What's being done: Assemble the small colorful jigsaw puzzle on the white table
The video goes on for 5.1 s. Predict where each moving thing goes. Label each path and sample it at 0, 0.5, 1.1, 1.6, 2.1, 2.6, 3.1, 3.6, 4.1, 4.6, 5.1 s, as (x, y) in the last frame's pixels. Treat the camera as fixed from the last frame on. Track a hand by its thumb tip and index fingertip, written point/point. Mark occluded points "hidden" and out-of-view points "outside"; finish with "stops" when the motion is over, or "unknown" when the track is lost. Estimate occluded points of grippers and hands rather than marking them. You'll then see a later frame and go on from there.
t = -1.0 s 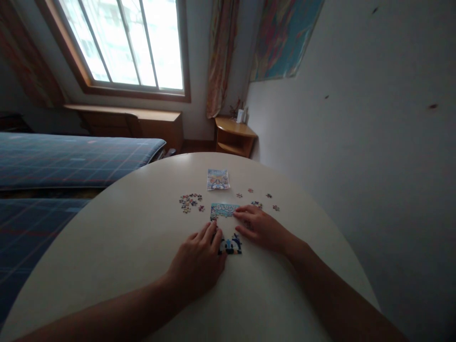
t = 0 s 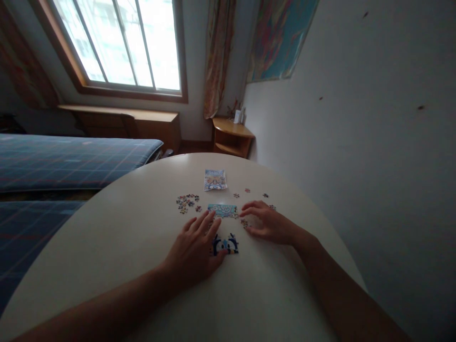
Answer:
dark blue and pink jigsaw piece: (265, 223) (265, 223) (265, 223) (265, 223) (265, 221) (260, 227) (245, 251) stops
right hand: (248, 229)/(239, 219) (253, 216)/(248, 211) (254, 204)/(250, 200) (267, 202)/(266, 204) (269, 223)/(267, 221) (264, 228)/(263, 227) (250, 255)/(247, 253) (248, 252)/(246, 251) (246, 241)/(246, 242) (271, 207)/(270, 207) (270, 206)/(268, 208)

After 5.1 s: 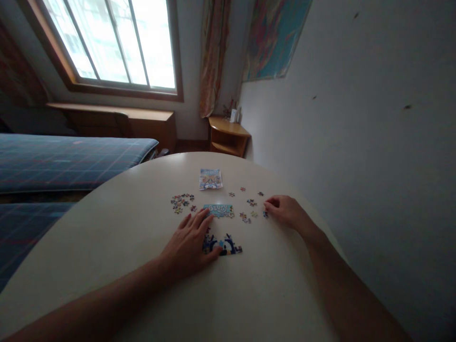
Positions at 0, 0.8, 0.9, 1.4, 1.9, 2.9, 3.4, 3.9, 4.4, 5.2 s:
tan multicolored jigsaw piece: (242, 216) (242, 216) (242, 216) (242, 216) (241, 216) (230, 221) (221, 225) (221, 225) stops
left hand: (218, 247)/(215, 218) (218, 247)/(214, 218) (218, 247)/(214, 218) (208, 243)/(214, 217) (210, 239)/(214, 216) stops
right hand: (265, 205)/(263, 207) (263, 217)/(263, 215) (263, 216)/(263, 214) (251, 211)/(248, 212) (242, 221)/(238, 216) (232, 227)/(225, 219) (224, 227)/(221, 223) (230, 236)/(226, 231) (227, 233)/(220, 229) (259, 198)/(255, 195)

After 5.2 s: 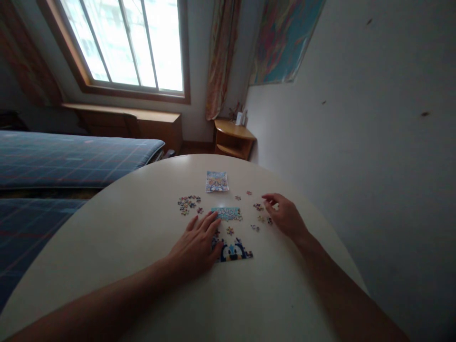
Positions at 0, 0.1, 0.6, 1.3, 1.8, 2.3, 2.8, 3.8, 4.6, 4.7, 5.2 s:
brown patterned jigsaw piece: (274, 211) (274, 211) (274, 211) (274, 211) (274, 211) (273, 211) (272, 211) (262, 212) (244, 218) (240, 222) (234, 229)
left hand: (219, 242)/(221, 221) (220, 242)/(221, 221) (220, 242)/(222, 222) (219, 242)/(221, 222) (219, 242)/(221, 222) (219, 242)/(222, 222) (219, 242)/(222, 222) (219, 242)/(221, 222) (217, 245)/(232, 230) stops
right hand: (265, 203)/(262, 199) (277, 199)/(274, 195) (282, 201)/(280, 199) (280, 203)/(278, 201) (276, 208)/(278, 207) (273, 211)/(274, 211) (272, 212)/(271, 210) (261, 212)/(261, 208) (246, 218)/(243, 212) (244, 219)/(242, 218) (237, 227)/(235, 227)

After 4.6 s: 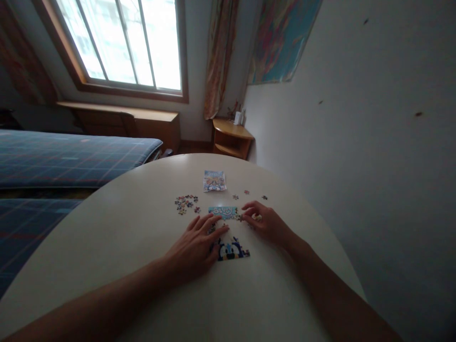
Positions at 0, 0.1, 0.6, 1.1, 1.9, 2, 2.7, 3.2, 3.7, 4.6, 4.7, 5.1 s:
brown patterned jigsaw piece: (241, 218) (237, 221) (231, 228) (227, 232) (227, 235) stops
right hand: (244, 217)/(241, 212) (241, 219)/(240, 217) (234, 226)/(232, 227) (233, 232)/(230, 231) (228, 240)/(228, 235) (228, 240)/(229, 235) (239, 222)/(239, 222) (265, 202)/(263, 201) (260, 205)/(257, 200) (264, 202)/(257, 197) stops

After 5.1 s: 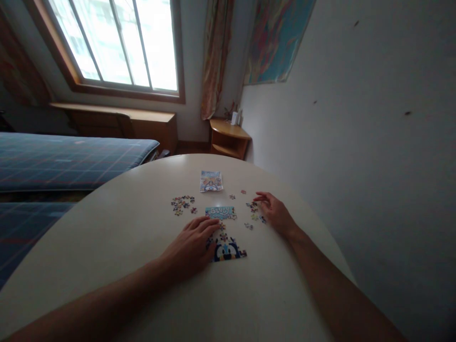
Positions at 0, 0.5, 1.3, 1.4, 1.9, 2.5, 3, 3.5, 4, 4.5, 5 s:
left hand: (212, 242)/(222, 227) (212, 242)/(222, 227) (212, 242)/(222, 227) (212, 242)/(222, 226) (212, 242)/(222, 226) (212, 242)/(225, 228) (212, 243)/(227, 233) stops
right hand: (260, 203)/(255, 194) (257, 206)/(253, 205) (262, 222)/(260, 218) (262, 223)/(260, 217) (245, 225)/(241, 225) (228, 232)/(226, 229) (227, 237)/(225, 238) (226, 239)/(224, 239) (229, 247)/(229, 240) stops

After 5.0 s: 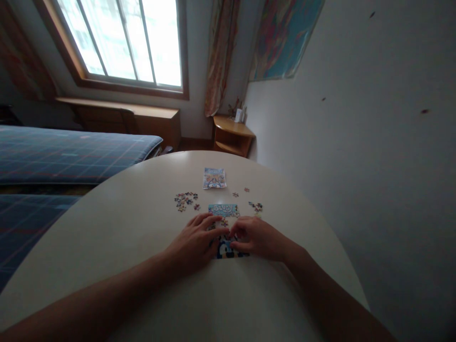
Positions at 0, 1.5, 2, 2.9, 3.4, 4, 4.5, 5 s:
left hand: (214, 239)/(231, 233) (215, 239)/(227, 226) (215, 239)/(228, 226) (204, 224)/(214, 212) (176, 196)/(179, 188) (182, 200)/(183, 190) (193, 205)/(198, 197) (185, 206)/(191, 200)
right hand: (232, 246)/(232, 240) (237, 231)/(226, 226) (236, 232)/(224, 226) (242, 225)/(238, 222) (249, 214)/(250, 197) (248, 209)/(250, 196) (258, 191)/(255, 193) (256, 192)/(254, 194)

